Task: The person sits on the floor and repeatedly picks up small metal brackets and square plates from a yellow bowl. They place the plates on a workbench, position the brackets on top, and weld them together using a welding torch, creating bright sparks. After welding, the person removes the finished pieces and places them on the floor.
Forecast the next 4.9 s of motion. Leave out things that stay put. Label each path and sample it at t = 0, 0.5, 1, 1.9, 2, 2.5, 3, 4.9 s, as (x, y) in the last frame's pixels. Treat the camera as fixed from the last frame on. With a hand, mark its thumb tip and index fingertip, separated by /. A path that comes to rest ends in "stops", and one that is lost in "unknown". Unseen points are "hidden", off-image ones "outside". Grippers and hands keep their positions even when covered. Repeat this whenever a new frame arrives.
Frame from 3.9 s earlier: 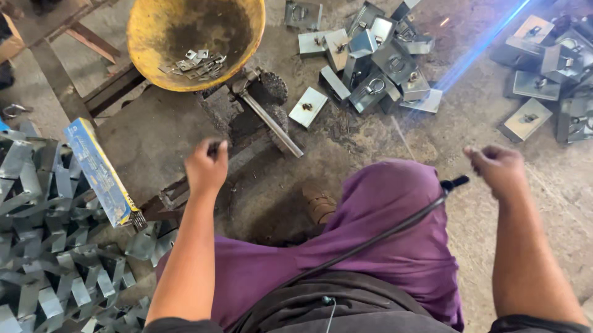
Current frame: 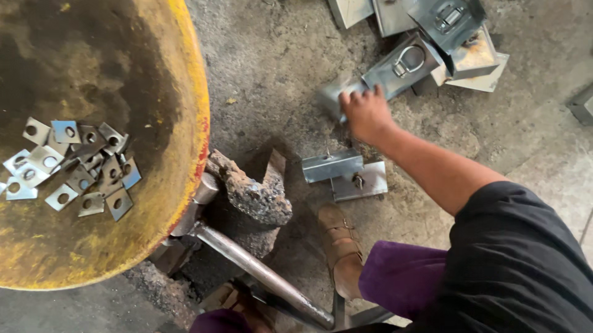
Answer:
galvanized metal box with ring latch: (403, 67) (401, 74) (392, 105) (378, 237) (303, 299) (145, 332) (154, 258) hidden
small galvanized metal box: (341, 98) (311, 138) stops
right hand: (353, 119)/(348, 99) (385, 102)/(386, 99) (394, 123)/(391, 124) (398, 251)/(427, 234) (333, 295)/(356, 262) (171, 288)/(135, 263) (126, 208)/(91, 210) unknown

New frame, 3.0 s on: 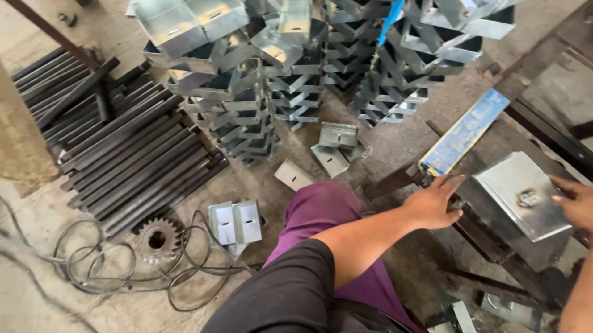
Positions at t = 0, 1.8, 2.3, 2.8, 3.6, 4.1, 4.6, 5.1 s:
galvanized metal box with ring latch: (522, 197) hidden hidden (551, 171) stops
small square plate with hole: hidden hidden hidden hidden hidden hidden outside (481, 176)

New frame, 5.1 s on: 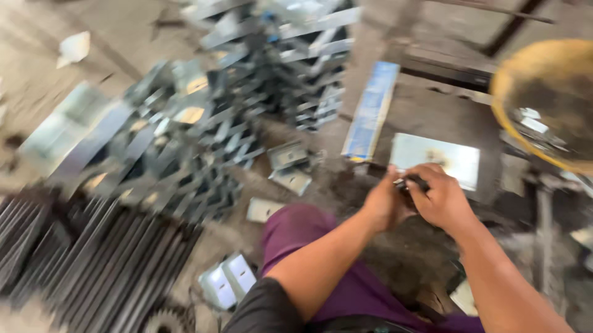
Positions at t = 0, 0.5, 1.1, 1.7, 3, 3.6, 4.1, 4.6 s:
small square plate with hole: (400, 180) (398, 204) (422, 201) (426, 203) (410, 171) (412, 170) (414, 169) hidden
welding electrode holder with cable: hidden hidden hidden hidden (532, 248) (499, 258) (494, 261) (502, 257)
left hand: (392, 169)/(418, 176) (416, 190)/(419, 191) (400, 187)/(399, 189) (400, 187)/(397, 190) (396, 161)/(396, 170) (395, 161)/(396, 168) stops
right hand: (417, 184)/(413, 175) (425, 199)/(420, 191) outside outside (491, 244)/(558, 228) (466, 261)/(524, 240) (464, 261)/(520, 240) (468, 261)/(517, 238)

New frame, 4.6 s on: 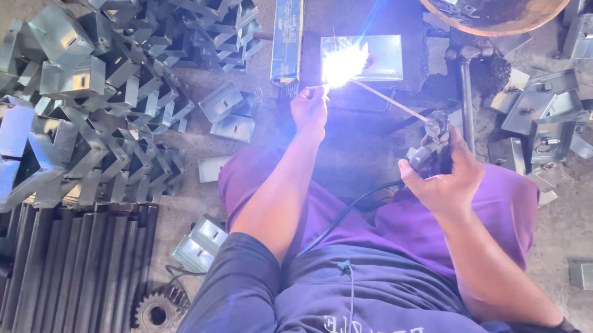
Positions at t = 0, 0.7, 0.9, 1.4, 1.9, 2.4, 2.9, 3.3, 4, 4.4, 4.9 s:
small square plate with hole: hidden hidden hidden hidden (330, 79) (330, 82) (346, 83) stops
welding electrode holder with cable: (430, 146) (429, 145) (431, 144) (432, 145) (447, 138) (379, 164) (336, 169) (335, 161) stops
left hand: (324, 89)/(323, 94) (325, 85)/(326, 92) (325, 86)/(326, 91) (324, 86)/(324, 90) (326, 82)/(328, 86) (338, 98)/(336, 103) (380, 150)/(381, 146) (380, 152)/(382, 148) (380, 151)/(381, 145) (379, 151)/(379, 145) (375, 148)/(374, 141)
right hand: (403, 161)/(438, 124) (403, 158)/(442, 118) (404, 159)/(442, 118) (405, 159)/(441, 119) (411, 148)/(448, 122) (357, 188)/(395, 137) (330, 193)/(343, 145) (329, 181)/(336, 136) stops

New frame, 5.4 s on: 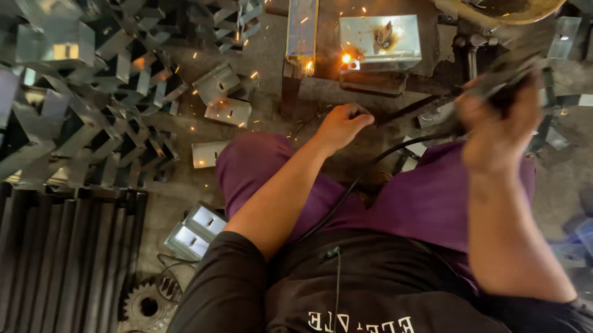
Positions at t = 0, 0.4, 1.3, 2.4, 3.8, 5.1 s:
galvanized metal box with ring latch: (380, 42) (393, 51) (385, 63) (363, 36) stops
small square plate with hole: (353, 65) (349, 72) (390, 23) hidden (391, 6) (391, 6)
welding electrode holder with cable: (491, 91) (517, 101) (524, 116) (463, 92) (435, 123) (433, 122)
left hand: (369, 120)/(369, 119) (410, 119)/(400, 87) (358, 119)/(350, 91) (308, 83)/(296, 69) (317, 76)/(319, 76) (319, 71)/(318, 84)
right hand: (469, 100)/(488, 76) (544, 87)/(526, 79) (547, 98)/(534, 92) (433, 101)/(464, 77) (410, 136)/(446, 100) (408, 134)/(441, 100)

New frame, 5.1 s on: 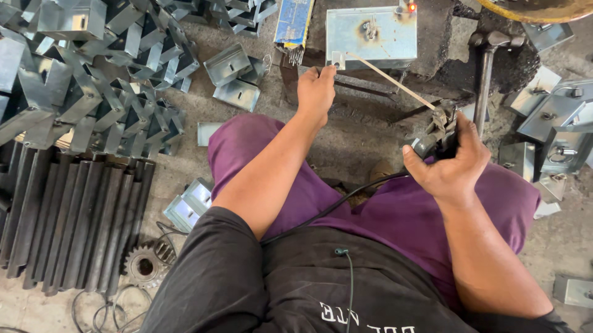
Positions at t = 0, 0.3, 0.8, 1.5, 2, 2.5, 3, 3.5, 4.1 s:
welding electrode holder with cable: (435, 135) (439, 128) (441, 126) (443, 126) (462, 123) (392, 154) (333, 155) (321, 149) (317, 148)
left hand: (332, 66)/(329, 79) (335, 66)/(334, 75) (333, 62)/(333, 71) (334, 62)/(332, 74) (333, 64)/(329, 75) (344, 73)/(341, 88) (385, 126)/(381, 121) (387, 128)/(383, 118) (390, 124)/(384, 110)
right hand: (408, 144)/(448, 113) (410, 142)/(446, 110) (412, 139)/(445, 110) (412, 140)/(444, 116) (420, 135)/(463, 109) (363, 171)/(413, 126) (326, 176)/(340, 132) (316, 169)/(323, 127) (315, 170)/(319, 127)

